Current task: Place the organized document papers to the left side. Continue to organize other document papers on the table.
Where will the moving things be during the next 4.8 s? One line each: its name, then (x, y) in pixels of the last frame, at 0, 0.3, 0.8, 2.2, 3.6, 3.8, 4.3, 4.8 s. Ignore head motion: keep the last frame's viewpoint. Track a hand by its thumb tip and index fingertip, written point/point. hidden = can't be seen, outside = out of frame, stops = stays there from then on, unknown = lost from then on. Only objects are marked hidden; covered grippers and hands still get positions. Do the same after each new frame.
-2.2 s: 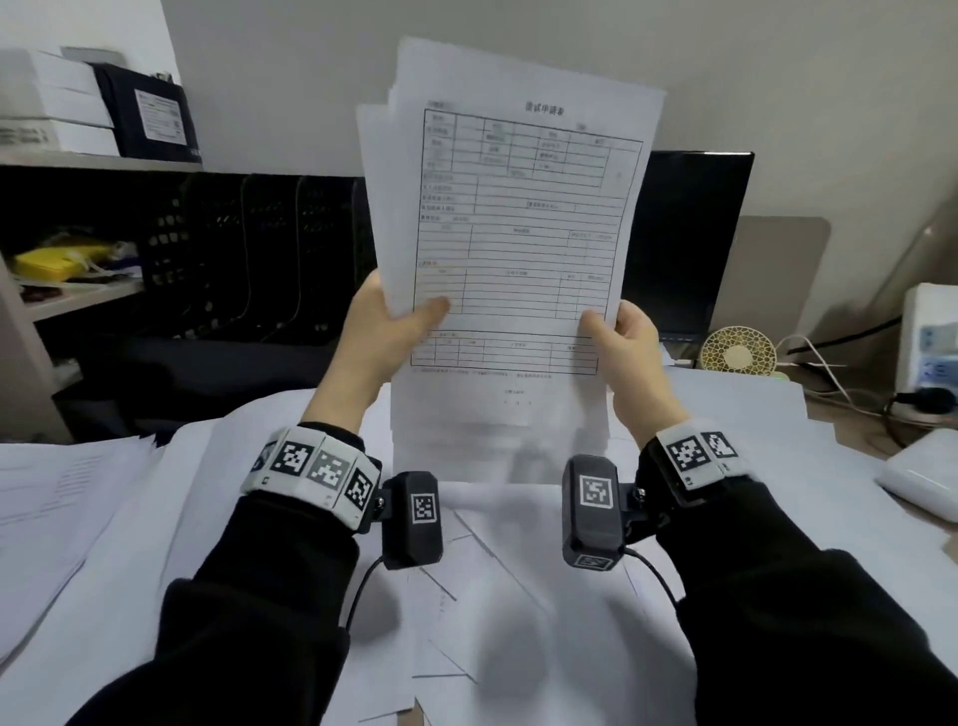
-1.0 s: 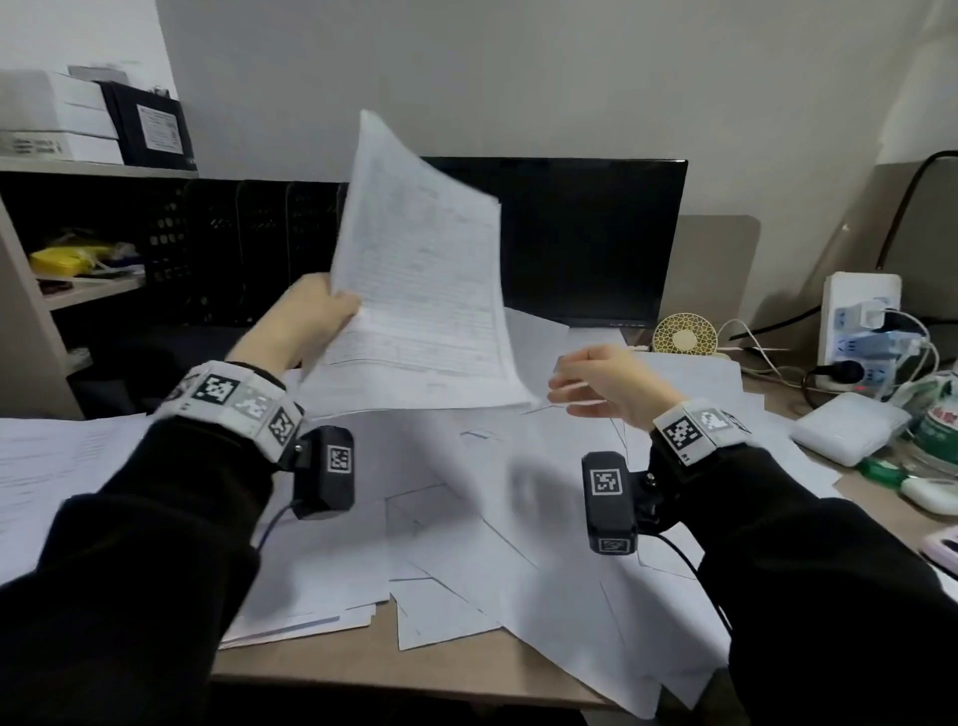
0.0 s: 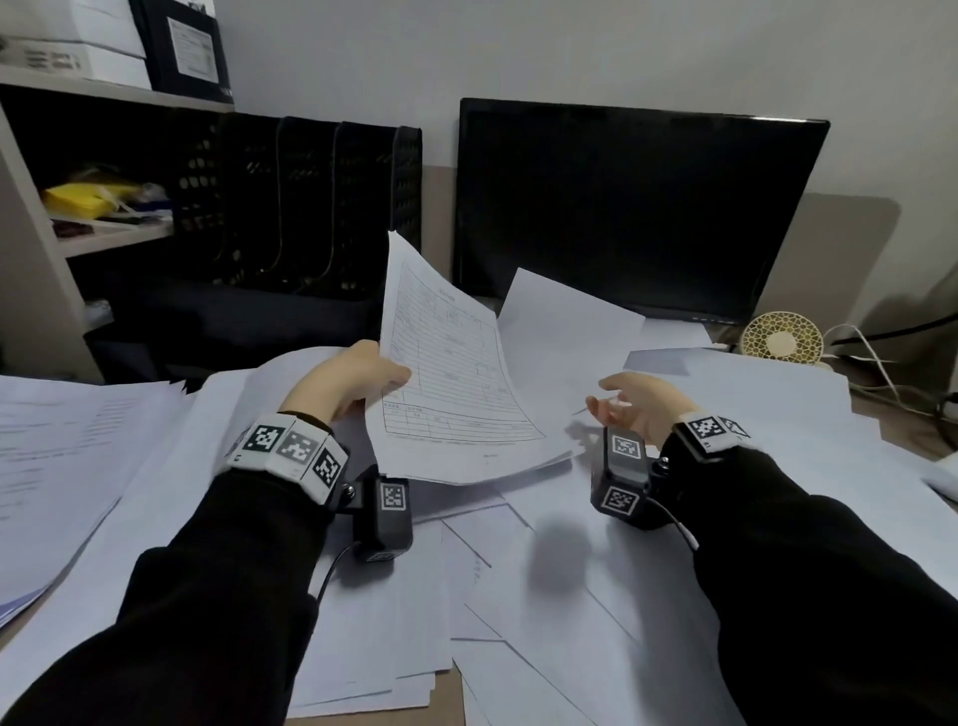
stack of printed forms: (449, 374) (451, 380) (473, 389) (267, 477) (514, 460) stops
blank white sheet: (561, 412) (562, 411) (544, 248) (370, 428) (143, 530) (167, 582) (230, 470) (230, 470)
left hand: (404, 382)/(414, 384) (407, 383)/(421, 378) (434, 387)/(442, 379) (295, 381)/(246, 368) (14, 475)/(34, 436) (37, 511)/(47, 514) (139, 468)/(145, 490) (458, 378)/(438, 373)
right hand: (602, 391)/(615, 393) (581, 386)/(586, 390) (581, 279)/(578, 279) (428, 441)/(421, 441) (363, 461)/(370, 450) (377, 484)/(390, 474) (412, 429)/(420, 428) (579, 425)/(600, 416)

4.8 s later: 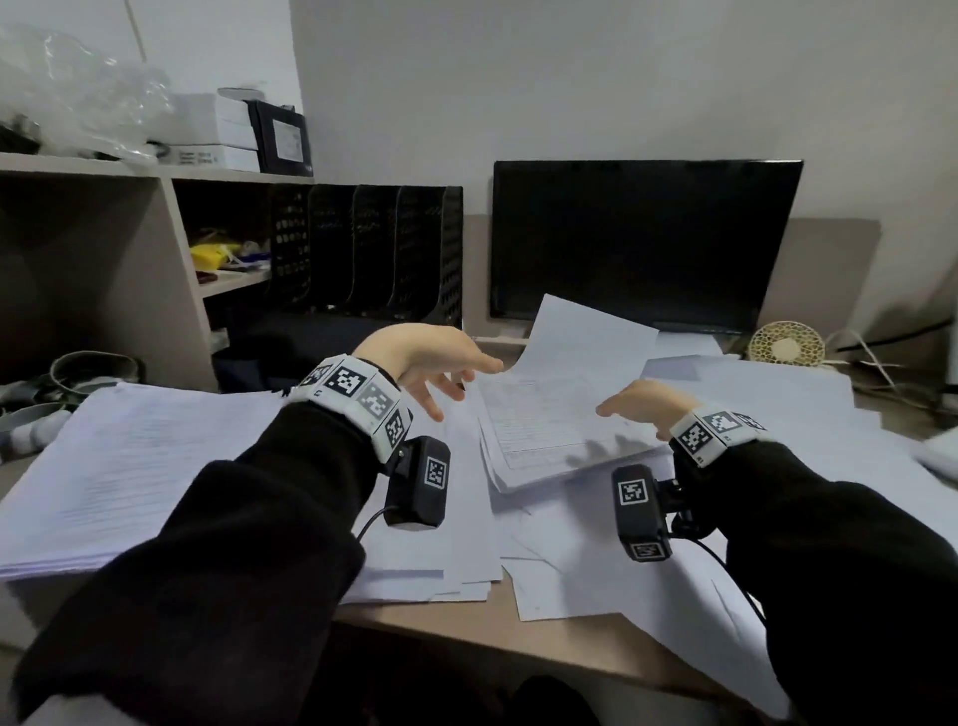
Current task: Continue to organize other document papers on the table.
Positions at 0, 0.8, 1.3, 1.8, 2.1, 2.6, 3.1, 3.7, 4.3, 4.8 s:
stack of printed forms: (554, 422) (564, 407) (557, 338) (480, 332) (480, 343) (481, 341) (512, 375) (358, 252) (198, 276) (55, 218)
blank white sheet: (587, 344) (587, 344) (587, 344) (587, 344) (587, 344) (596, 352) (651, 255) (508, 182) (358, 365) (325, 461)
left hand: (503, 367)/(486, 369) (509, 391)/(478, 398) (504, 367)/(504, 355) (430, 365)/(427, 345) (430, 372)/(431, 350) (428, 369)/(430, 348) (458, 378)/(460, 364) (316, 291)/(297, 266) (173, 318)/(162, 288) (69, 297)/(36, 260)
right hand: (599, 412)/(618, 407) (661, 428)/(653, 422) (662, 393)/(648, 373) (590, 421)/(594, 408) (574, 418)/(583, 396) (632, 366)/(638, 379) (726, 286)/(723, 289) (605, 247)/(617, 244) (469, 413)/(469, 409) (465, 482)/(442, 482)

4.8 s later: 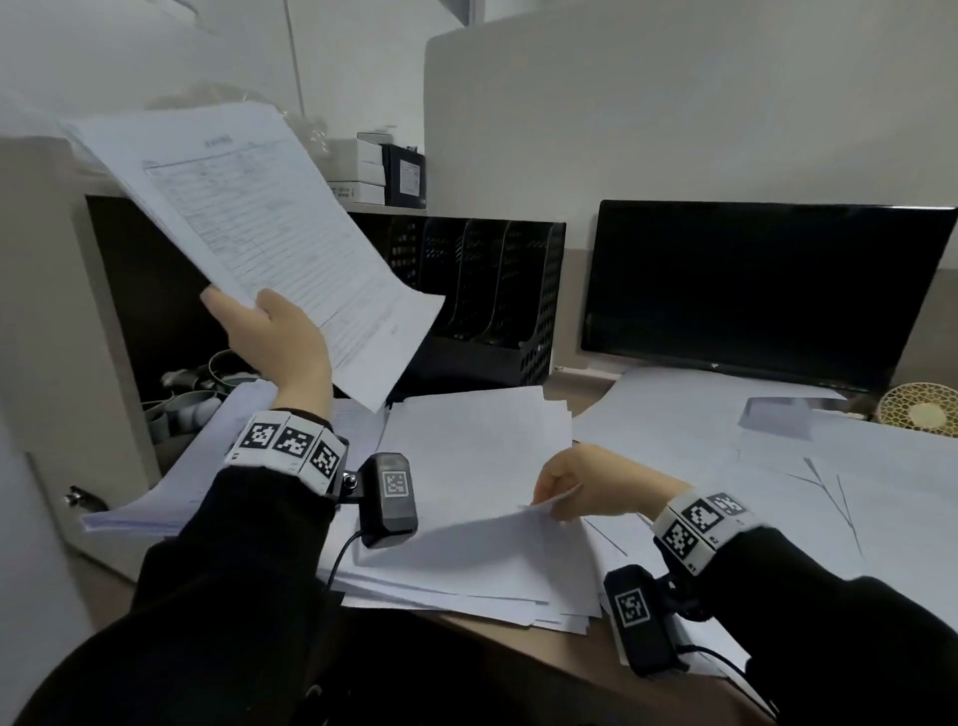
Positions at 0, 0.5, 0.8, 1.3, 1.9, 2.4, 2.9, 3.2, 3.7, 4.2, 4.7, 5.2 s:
stack of printed forms: (269, 247) (477, 332) (510, 344) (524, 364) (527, 402) (558, 393) (521, 334) (436, 307) (346, 301) (402, 325) (437, 336) (491, 343)
blank white sheet: (457, 472) (537, 497) (537, 497) (537, 497) (537, 497) (537, 497) (537, 497) (537, 497) (537, 497) hidden hidden hidden
blank white sheet: (674, 419) (674, 419) (674, 419) (674, 419) (681, 406) (711, 336) (730, 330) (648, 351) (497, 432) (448, 505) (471, 504) (462, 450)
left hand: (260, 308)/(239, 276) (428, 343)/(426, 323) (457, 354)/(457, 337) (471, 369)/(471, 352) (480, 388)/(489, 376) (497, 379)/(512, 370) (465, 335)/(469, 315) (387, 315)/(383, 293) (299, 324)/(289, 299) (355, 339)/(345, 320) (384, 345)/(381, 324) (438, 348)/(435, 327)
right hand: (560, 511)/(538, 508) (644, 463)/(642, 453) (667, 484)/(675, 449) (668, 470)/(681, 467) (661, 459)/(669, 456) (787, 330)/(783, 325) (769, 259)/(762, 267) (632, 339)/(623, 352) (524, 496)/(514, 508) (533, 537)/(527, 554) (531, 538)/(523, 554) (554, 518)/(575, 512)

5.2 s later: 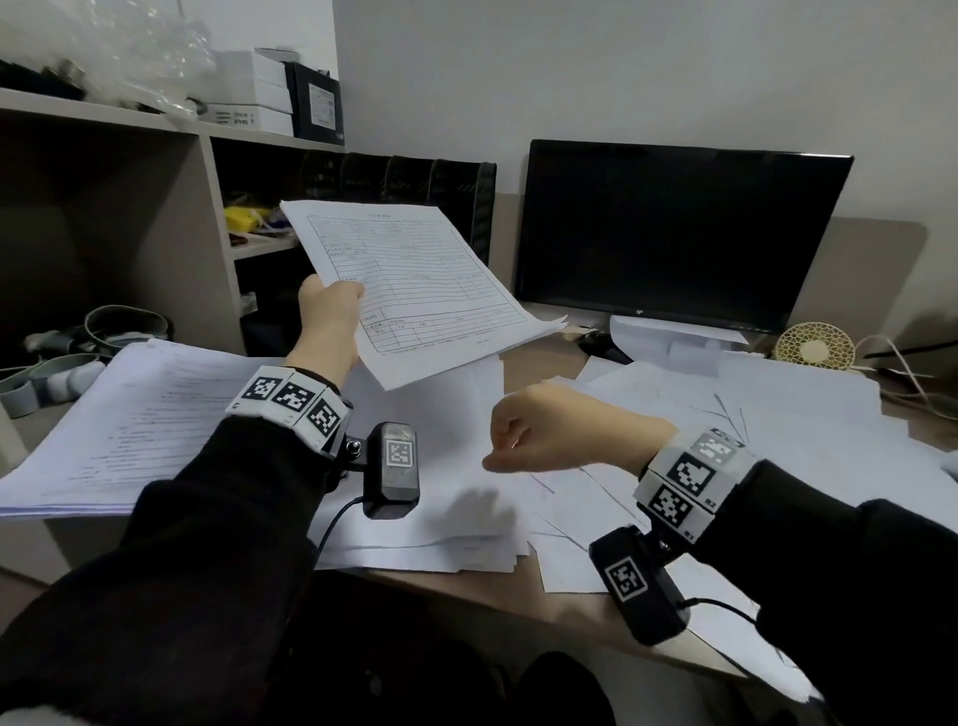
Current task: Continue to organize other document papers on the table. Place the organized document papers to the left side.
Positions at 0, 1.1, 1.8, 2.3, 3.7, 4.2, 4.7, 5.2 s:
stack of printed forms: (415, 287) (518, 316) (477, 297) (521, 331) (573, 408) stops
blank white sheet: (629, 397) (653, 404) (693, 322) (681, 283) (408, 408) stops
bunch of blank white sheets: hidden hidden (681, 544) (681, 544) (681, 544) (681, 544) (730, 564) (761, 584)
left hand: (357, 296)/(353, 273) (468, 323)/(466, 303) (436, 312)/(427, 291) (508, 342)/(509, 338) (363, 390)/(358, 376) (606, 519)/(633, 487) (594, 571)/(700, 505) (678, 621)/(770, 534)
right hand: (482, 464)/(503, 456) (628, 433)/(627, 440) (691, 261)/(702, 281) (749, 192)/(735, 169) (508, 403)/(503, 385) (652, 444)/(651, 448) (702, 472)/(691, 469) (709, 470)/(684, 469)

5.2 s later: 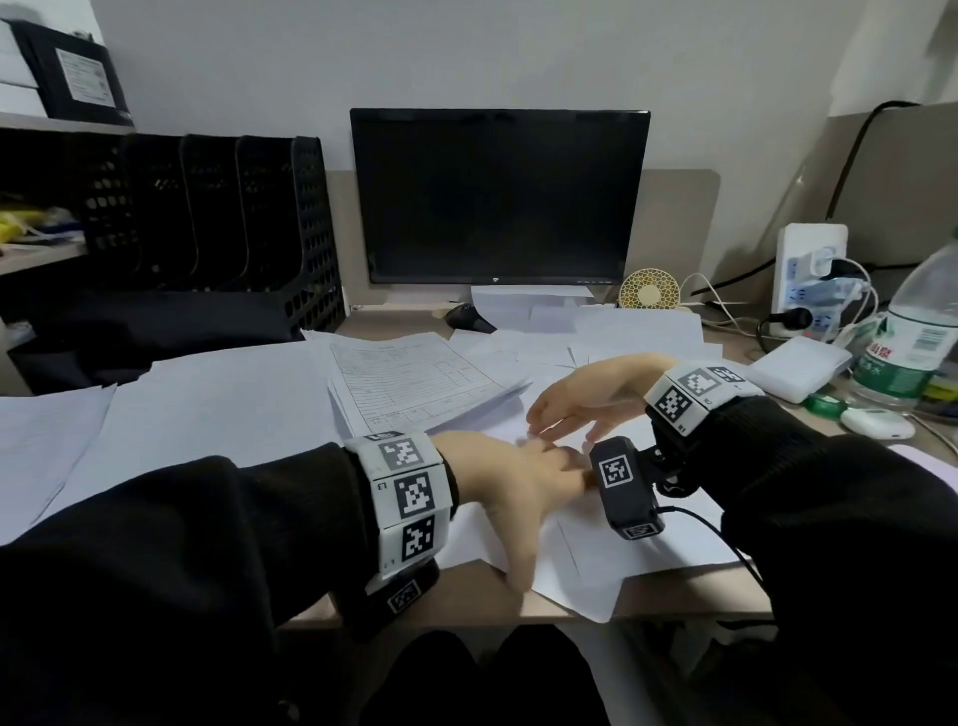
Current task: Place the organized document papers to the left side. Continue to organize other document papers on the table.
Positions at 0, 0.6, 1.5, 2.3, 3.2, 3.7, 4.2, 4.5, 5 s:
bunch of blank white sheets: (576, 524) (563, 476) (519, 293) (366, 164) (210, 408) (271, 503) stops
small bunch of printed forms: hidden hidden hidden hidden hidden hidden (582, 424) (582, 424) (616, 404)
left hand: (518, 576)/(598, 472) (542, 490)/(559, 462) (458, 176)/(452, 170) (292, 146)/(257, 142) (157, 421)/(117, 397) (297, 340)/(271, 317) (538, 392)/(525, 392) (585, 402)/(557, 388) (583, 367)/(589, 357)
right hand: (546, 424)/(530, 427) (511, 392)/(508, 436) (561, 304)/(571, 295) (460, 186)/(463, 184) (304, 416)/(302, 391) (356, 385)/(363, 376) (584, 403)/(597, 400) (619, 417)/(624, 425) (594, 356)/(593, 386)

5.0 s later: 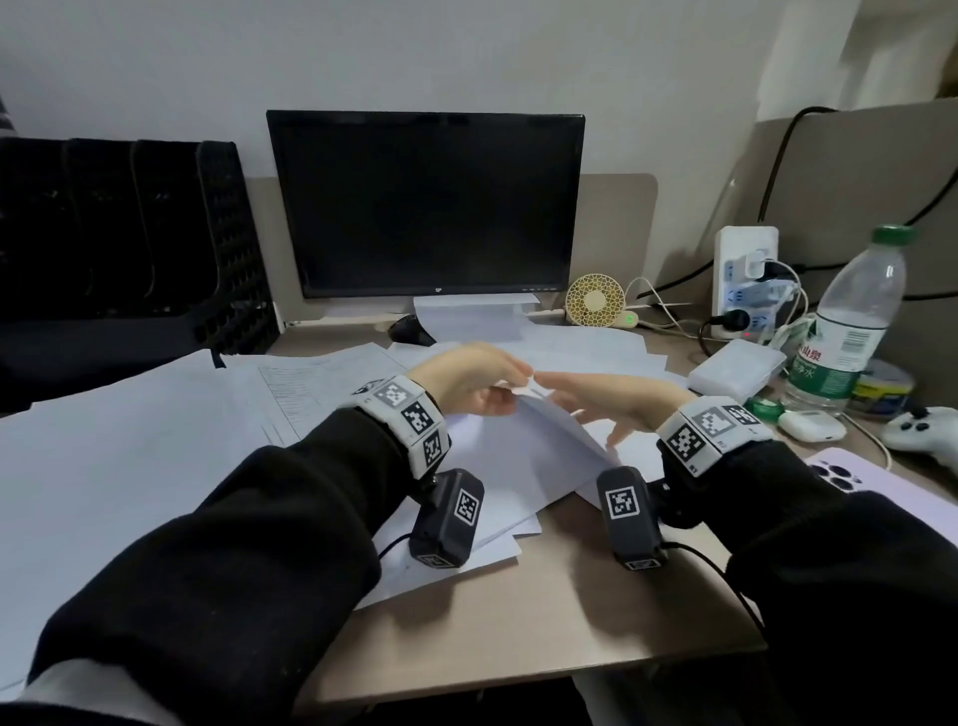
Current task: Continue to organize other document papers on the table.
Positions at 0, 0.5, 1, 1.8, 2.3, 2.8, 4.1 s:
stack of printed forms: (322, 389) (322, 389) (322, 389) (322, 389) (322, 389) (322, 389) (370, 418)
small bunch of printed forms: (554, 427) (480, 294) (392, 263) (235, 246) (216, 218) (341, 233) (368, 410)
left hand: (521, 387)/(529, 374) (441, 226)/(428, 232) (323, 223)/(334, 231) (124, 209)/(139, 202) (124, 242)/(115, 206) (221, 242)/(73, 195) (287, 383)/(270, 376)
right hand: (531, 376)/(534, 404) (563, 299)/(556, 298) (495, 261)/(536, 232) (384, 287)/(383, 294) (382, 310)/(383, 315) (471, 239)/(461, 254) (442, 405)/(452, 402)

